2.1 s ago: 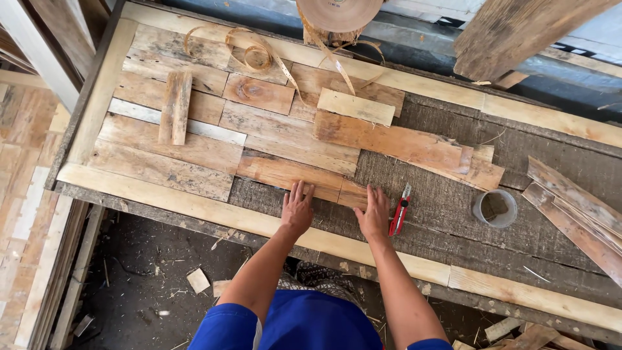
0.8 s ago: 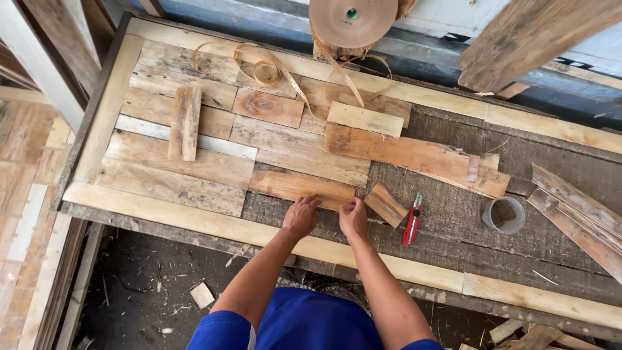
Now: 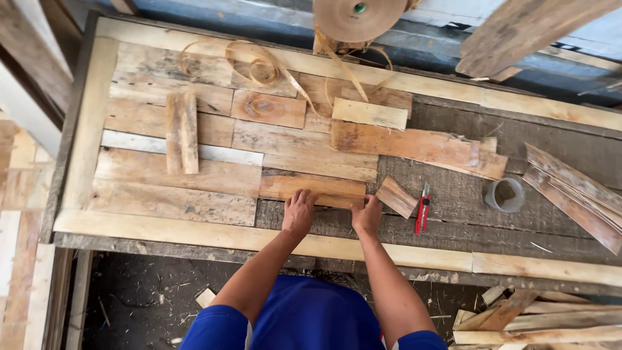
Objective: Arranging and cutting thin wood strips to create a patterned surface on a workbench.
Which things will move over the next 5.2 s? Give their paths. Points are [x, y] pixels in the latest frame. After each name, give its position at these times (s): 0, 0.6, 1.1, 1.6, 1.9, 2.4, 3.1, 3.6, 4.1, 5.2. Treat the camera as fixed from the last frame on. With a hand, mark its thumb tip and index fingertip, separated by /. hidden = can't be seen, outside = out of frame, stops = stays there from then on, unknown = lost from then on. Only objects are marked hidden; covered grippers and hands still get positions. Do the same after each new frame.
red utility knife: [423, 210] [423, 210] [423, 210] [423, 210] [423, 210] [423, 210] [415, 206] [410, 200] [405, 202] [418, 214]
left hand: [312, 206]/[316, 196] [305, 211]/[308, 192] [308, 212]/[309, 193] [300, 212]/[311, 192] [296, 212]/[308, 193] [307, 209]/[309, 194] [311, 208]/[308, 194] [312, 206]/[308, 192] [309, 208]/[307, 194] [385, 206]/[384, 187]
right hand: [351, 204]/[367, 196] [350, 203]/[367, 194] [353, 205]/[367, 197] [362, 204]/[367, 196] [362, 205]/[364, 196] [389, 210]/[400, 202] [405, 210]/[421, 201] [395, 209]/[416, 197] [394, 211]/[414, 196] [411, 216]/[413, 208]

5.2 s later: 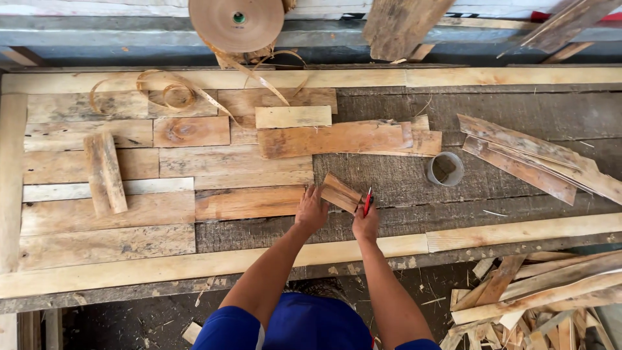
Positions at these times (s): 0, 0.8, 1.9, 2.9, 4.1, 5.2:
short brown wood offcut: [341, 193] [301, 192] [200, 147] stops
red utility knife: [367, 203] [333, 190] [294, 157] [364, 157] [353, 208] [344, 235]
long tan wood strip: [330, 139] [330, 139] [330, 139] [336, 139] [286, 199] [268, 224]
left hand: [327, 203]/[323, 184] [281, 192]/[278, 186] [240, 161]/[241, 158] [264, 167]/[268, 175] [234, 211]/[239, 213] [251, 238]/[251, 208]
right hand: [361, 206]/[362, 199] [319, 197]/[321, 192] [280, 159]/[279, 156] [356, 152]/[352, 154] [344, 195]/[344, 199] [334, 223]/[332, 229]

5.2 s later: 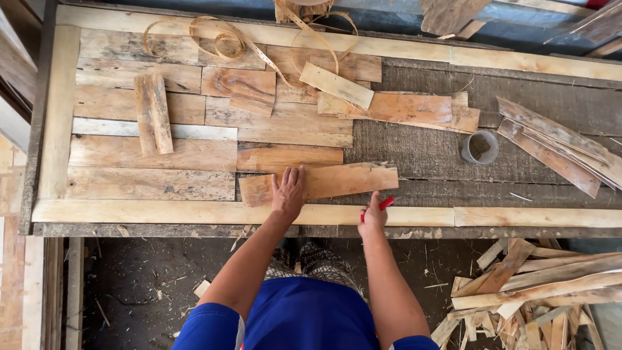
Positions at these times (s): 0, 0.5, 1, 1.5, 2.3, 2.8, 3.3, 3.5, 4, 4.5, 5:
red utility knife: [383, 205] [352, 174] [343, 168] [339, 168] [340, 168] [339, 169] [337, 169] [336, 170] [380, 173] [385, 177] [387, 178]
right hand: [375, 192]/[371, 198] [348, 176]/[354, 174] [340, 175]/[345, 174] [335, 176]/[341, 176] [335, 177]/[341, 176] [333, 177]/[340, 176] [332, 177]/[341, 175] [332, 178]/[342, 176] [376, 177]/[380, 173] [382, 184]/[384, 179] [383, 184]/[384, 179]

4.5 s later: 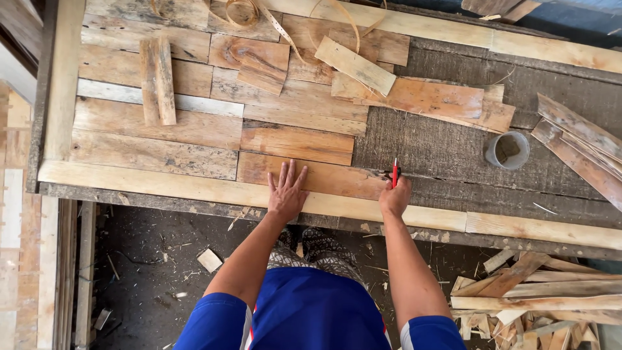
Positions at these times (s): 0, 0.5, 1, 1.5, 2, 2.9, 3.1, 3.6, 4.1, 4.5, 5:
red utility knife: [395, 174] [397, 175] [396, 175] [396, 176] [403, 180] [394, 183] [382, 188] [371, 184] stops
left hand: [308, 192]/[305, 164] [306, 192]/[303, 164] [307, 193]/[304, 165] [307, 192]/[303, 164] [328, 192]/[325, 165] [349, 196]/[354, 175] [350, 198]/[354, 175] [350, 199]/[355, 176] [348, 197]/[356, 177] stops
right hand: [391, 181]/[393, 176] [391, 181]/[393, 175] [392, 181]/[394, 175] [390, 181]/[392, 175] [396, 181]/[400, 178] [389, 190]/[390, 193] [378, 197]/[383, 194] [365, 201]/[380, 179] [368, 199]/[379, 176] [364, 196]/[377, 173] [362, 195]/[376, 173]

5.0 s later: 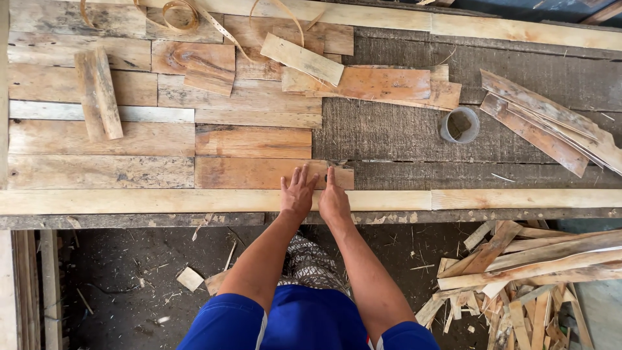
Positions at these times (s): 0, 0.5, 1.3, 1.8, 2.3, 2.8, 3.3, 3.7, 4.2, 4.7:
red utility knife: [328, 177] [330, 179] [330, 192] [329, 200] [330, 200] [331, 176] [329, 176] [328, 176] [327, 175] [327, 180]
right hand: [324, 189]/[335, 166] [325, 193]/[336, 169] [327, 207]/[337, 182] [325, 215]/[336, 189] [329, 216]/[339, 191] [331, 189]/[338, 165] [328, 188]/[336, 164] [327, 188]/[336, 164] [325, 186]/[334, 162] [325, 192]/[334, 168]

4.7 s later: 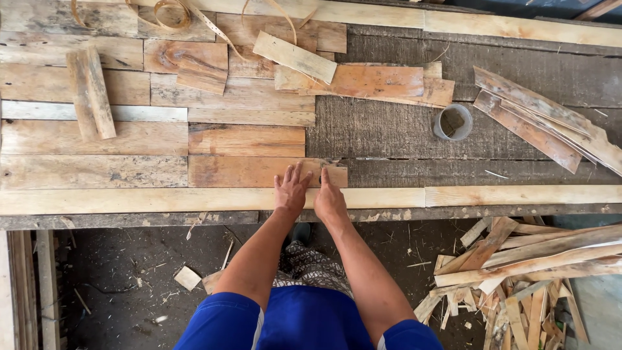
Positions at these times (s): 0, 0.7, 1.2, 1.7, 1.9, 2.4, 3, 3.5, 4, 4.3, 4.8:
red utility knife: [322, 178] [323, 199] [324, 198] [325, 197] [327, 200] [327, 177] [324, 174] [324, 173] [323, 172] [323, 172] [322, 180]
right hand: [319, 190]/[328, 166] [322, 212]/[330, 188] [324, 211]/[329, 188] [327, 209]/[330, 187] [330, 209]/[331, 189] [327, 188]/[333, 165] [324, 184]/[330, 162] [322, 184]/[329, 162] [324, 180]/[329, 161] [321, 182]/[327, 161] [322, 191]/[327, 168]

